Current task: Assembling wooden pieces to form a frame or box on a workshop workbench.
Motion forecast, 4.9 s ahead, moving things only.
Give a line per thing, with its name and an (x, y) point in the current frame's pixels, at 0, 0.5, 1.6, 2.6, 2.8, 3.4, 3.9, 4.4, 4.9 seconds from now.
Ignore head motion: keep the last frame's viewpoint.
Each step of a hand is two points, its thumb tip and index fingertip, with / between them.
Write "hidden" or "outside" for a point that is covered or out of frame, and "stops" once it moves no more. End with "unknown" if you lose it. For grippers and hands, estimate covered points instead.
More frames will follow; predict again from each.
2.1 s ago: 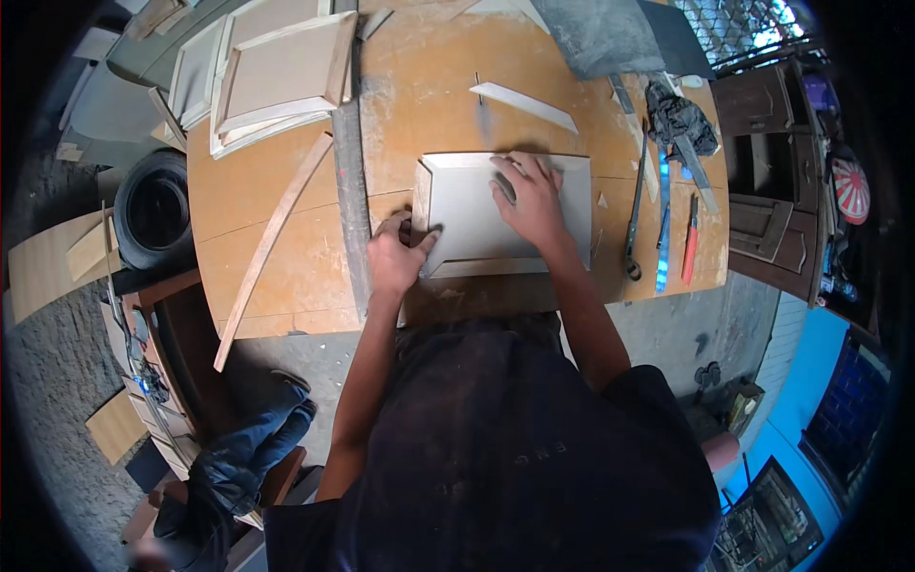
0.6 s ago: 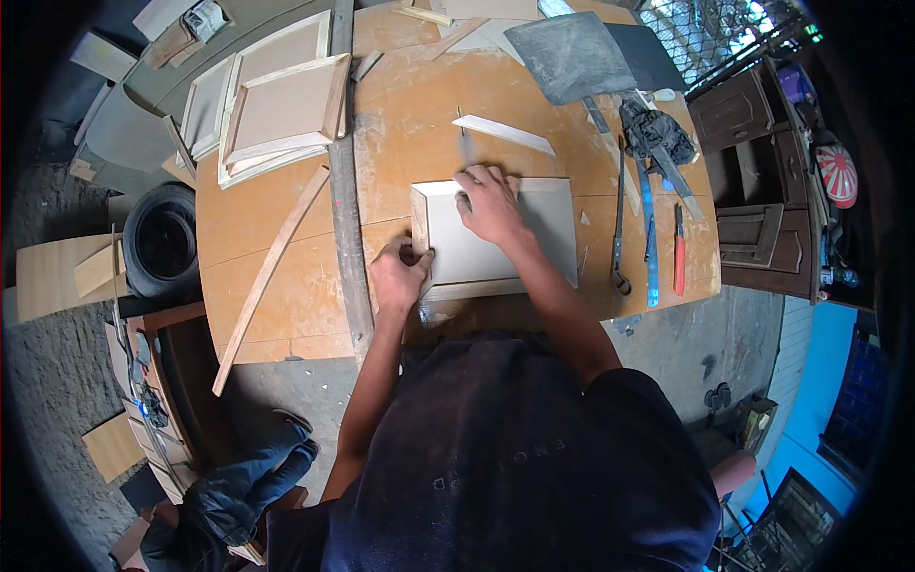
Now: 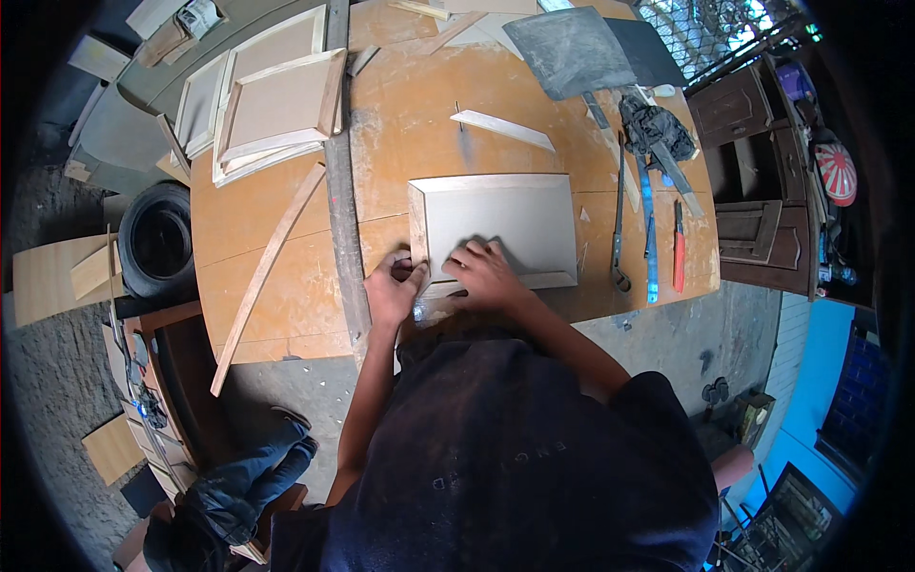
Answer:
left hand: (423, 266)/(408, 257) (422, 271)/(411, 257) (419, 272)/(410, 263) (423, 281)/(413, 271) (423, 281)/(413, 271) (418, 291)/(412, 267) (424, 304)/(424, 268) stops
right hand: (453, 300)/(449, 272) (456, 297)/(448, 284) (454, 295)/(449, 282) (457, 297)/(450, 285) (459, 299)/(450, 282) (526, 301)/(530, 264) (559, 295)/(565, 263) (565, 294)/(571, 265) (560, 291)/(572, 252)

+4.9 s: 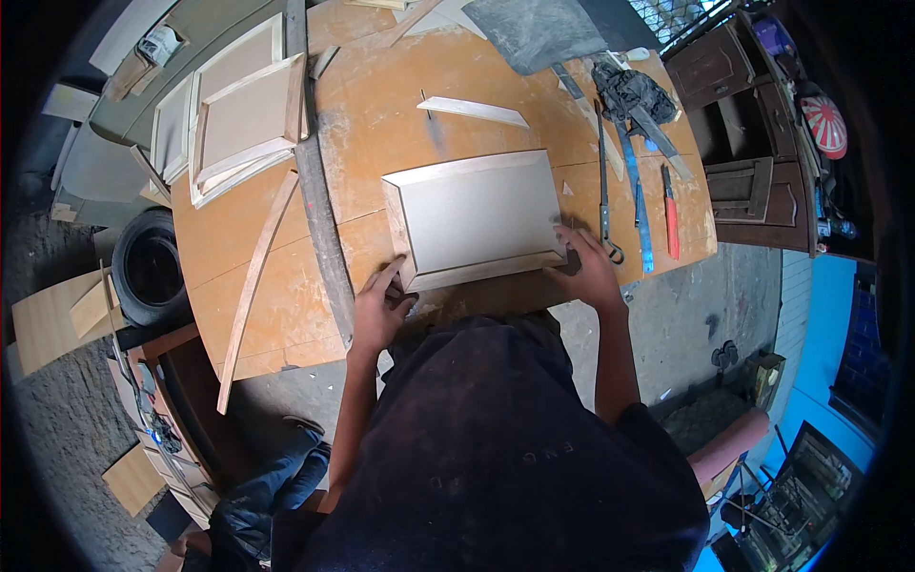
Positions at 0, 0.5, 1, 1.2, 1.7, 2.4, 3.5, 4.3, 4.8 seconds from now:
left hand: (413, 301)/(403, 261) (404, 273)/(391, 250) (386, 218)/(376, 215) (392, 207)/(378, 206) (396, 208)/(385, 205) (396, 209)/(389, 180) stops
right hand: (551, 270)/(559, 229) (529, 243)/(535, 203) (482, 184)/(480, 169) (433, 186)/(424, 172) (427, 194)/(411, 184) (435, 193)/(422, 180) (533, 175)/(528, 156) (534, 171)/(534, 152) (536, 165)/(537, 143)

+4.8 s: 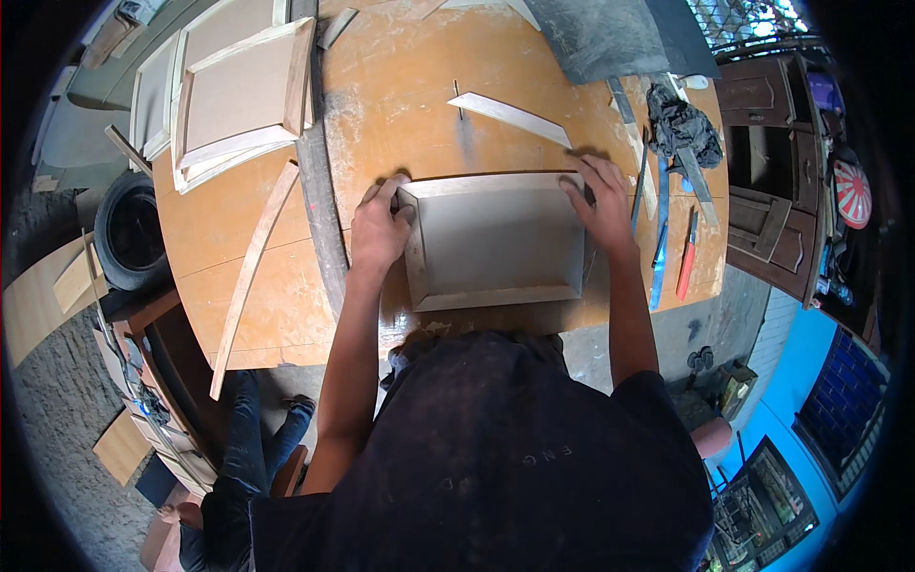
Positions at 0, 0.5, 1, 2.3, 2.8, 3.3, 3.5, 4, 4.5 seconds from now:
short mitered wooden strip: (512, 116) (516, 110) (603, 216) (578, 228) (576, 231) (574, 230) (575, 228) (577, 228) (594, 226)
left hand: (408, 211)/(403, 177) (407, 212)/(402, 178) (403, 204)/(398, 172) (399, 201)/(397, 169) (400, 203)/(397, 172) (400, 203)/(397, 172) (400, 202)/(397, 171) (399, 200)/(396, 170) (402, 217)/(383, 188)
right hand: (567, 183)/(572, 159) (539, 129)/(545, 110) (604, 234)/(597, 228) (568, 239)/(586, 225) (569, 249)/(583, 231) (567, 247)/(582, 230) (562, 235)/(581, 220) (565, 236)/(584, 221) (578, 234)/(598, 221)

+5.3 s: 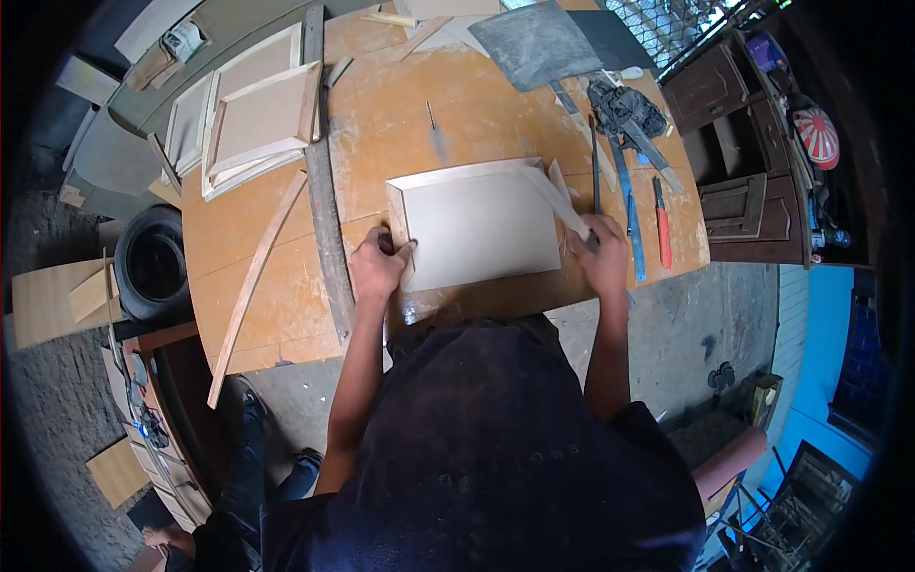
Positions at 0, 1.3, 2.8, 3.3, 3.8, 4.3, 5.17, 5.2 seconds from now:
long mitered wooden strip: (562, 207) (594, 209) stops
left hand: (411, 245)/(387, 235) (416, 253)/(393, 240) (418, 257)/(392, 242) (419, 257)/(395, 243) (417, 257)/(394, 240) (418, 257)/(392, 238) (386, 252)/(371, 243) (385, 254)/(371, 245)
right hand: (574, 237)/(581, 221) (591, 218)/(602, 209) (435, 199)/(419, 185) (434, 199)/(419, 184) (434, 199)/(417, 184) (433, 199)/(418, 185) (484, 178)/(484, 154) (502, 178)/(503, 156)

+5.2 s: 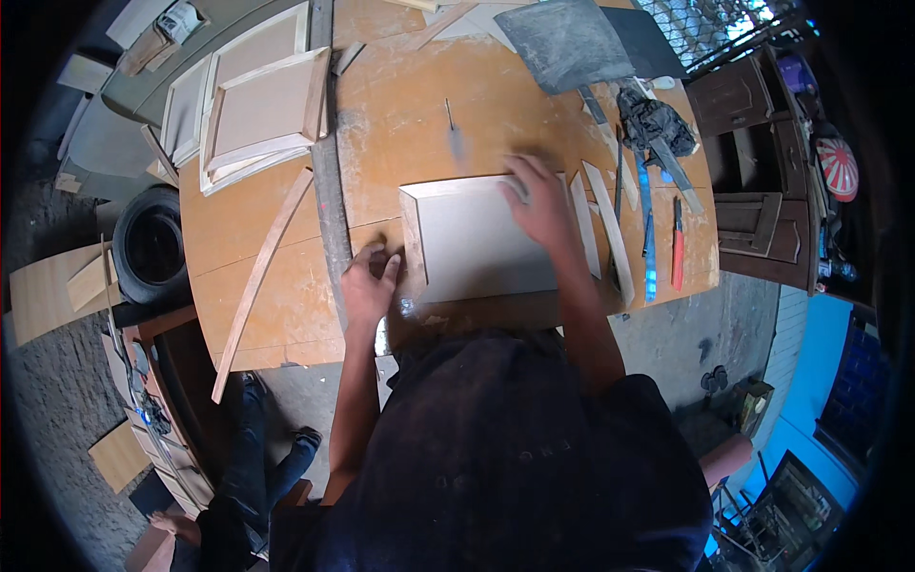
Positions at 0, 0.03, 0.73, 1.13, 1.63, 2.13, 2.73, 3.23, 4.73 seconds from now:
short mitered wooden strip: (585, 225) (585, 225) (584, 221) (570, 228) (566, 228) (564, 228) (561, 227) (561, 226) (569, 230)
right hand: (503, 186)/(505, 160) (522, 187)/(525, 164) (577, 234)/(591, 231) (562, 240)/(577, 237) (558, 240)/(574, 235) (555, 238)/(570, 236) (552, 237)/(568, 233) (552, 237)/(567, 229) (559, 246)/(576, 234)

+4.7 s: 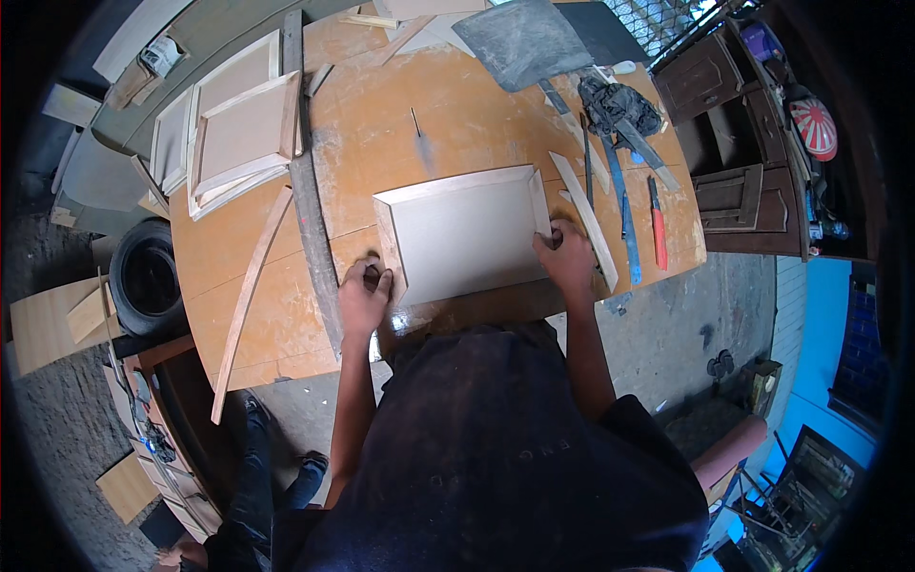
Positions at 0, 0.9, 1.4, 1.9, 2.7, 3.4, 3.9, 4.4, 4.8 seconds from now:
short mitered wooden strip: (543, 222) (608, 215) (551, 236) (546, 232) (540, 219) stops
left hand: (386, 273)/(376, 262) (386, 272)/(377, 263) (384, 272)/(376, 262) (387, 275)/(377, 263) (386, 274)/(376, 262) (377, 261)/(368, 255) (482, 186)/(480, 158) (512, 195)/(518, 165) (507, 195)/(518, 167)
right hand: (537, 239)/(552, 226) (606, 225)/(592, 226) (549, 226)/(555, 242) (539, 232)/(555, 230) (532, 219)/(549, 215) (530, 218)/(546, 216) (526, 226)/(545, 213) stops

